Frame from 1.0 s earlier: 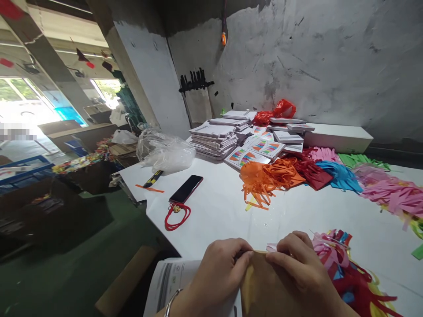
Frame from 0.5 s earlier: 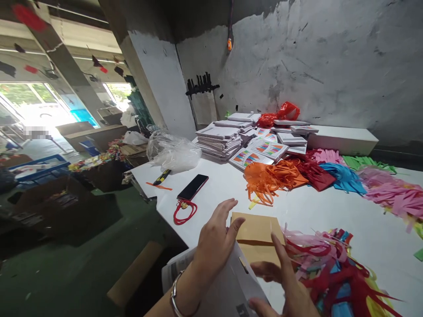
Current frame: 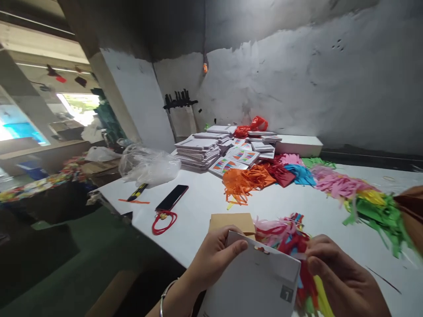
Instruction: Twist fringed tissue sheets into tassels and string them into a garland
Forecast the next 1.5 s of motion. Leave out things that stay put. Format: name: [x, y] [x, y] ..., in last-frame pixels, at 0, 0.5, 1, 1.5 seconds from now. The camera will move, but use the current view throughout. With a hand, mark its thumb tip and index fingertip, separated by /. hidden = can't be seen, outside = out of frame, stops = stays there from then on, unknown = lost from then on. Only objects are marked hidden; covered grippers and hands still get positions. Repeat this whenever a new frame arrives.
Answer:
white printed garland package: [254, 284] [305, 303] [308, 300] [307, 298]
left hand: [250, 241]/[242, 251] [303, 238]/[296, 243] [309, 239]/[304, 246] [313, 242]/[307, 249]
right hand: [309, 257]/[306, 260] [323, 265]/[323, 279] [319, 260]/[318, 273] [320, 261]/[317, 270]

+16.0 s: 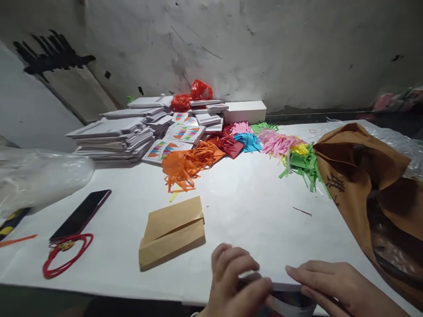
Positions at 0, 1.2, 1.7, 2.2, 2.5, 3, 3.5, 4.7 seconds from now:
glossy brown paper sheet: [173, 232] [173, 232] [173, 232] [173, 232] [183, 232] [170, 241] [178, 246] [173, 258]
white printed garland package: [281, 301] [289, 316] outside outside [83, 300] [109, 272] [114, 280] [141, 290]
left hand: [264, 291]/[268, 283] [270, 293]/[278, 287] outside/[231, 302] [106, 286]/[103, 311] [112, 240]/[118, 247] [142, 228]/[145, 237] [148, 236]/[150, 244] [163, 252]/[175, 245]
right hand: [305, 293]/[284, 286] [311, 304]/[298, 286] unknown

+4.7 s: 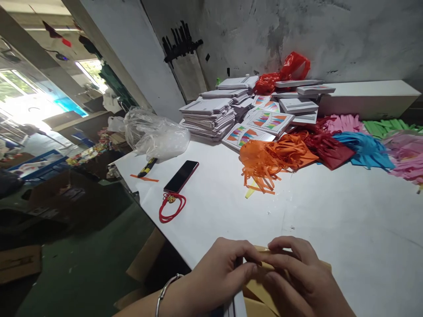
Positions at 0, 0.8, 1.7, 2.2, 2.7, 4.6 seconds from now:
glossy brown paper sheet: [266, 286] [265, 288] [268, 285] [284, 265] [281, 245] [281, 245]
white printed garland package: [235, 308] [237, 307] [239, 315] [233, 305] outside outside
left hand: [255, 269]/[267, 267] [260, 263]/[259, 271] [260, 258]/[256, 269] [251, 237]/[252, 237] outside outside
right hand: [273, 271]/[263, 258] [279, 267]/[271, 260] [282, 264]/[272, 261] [286, 290]/[284, 304] outside/[338, 285] outside

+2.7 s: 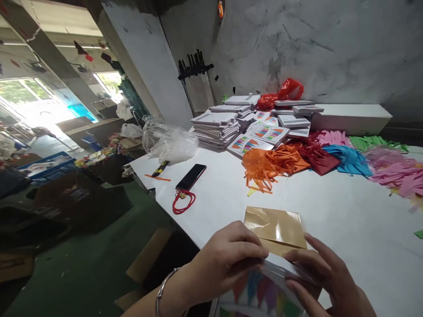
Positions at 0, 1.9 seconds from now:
white printed garland package: [261, 289] outside
left hand: [263, 269]/[273, 258] [311, 315]/[334, 291]
right hand: [303, 280]/[310, 239] outside/[332, 316]

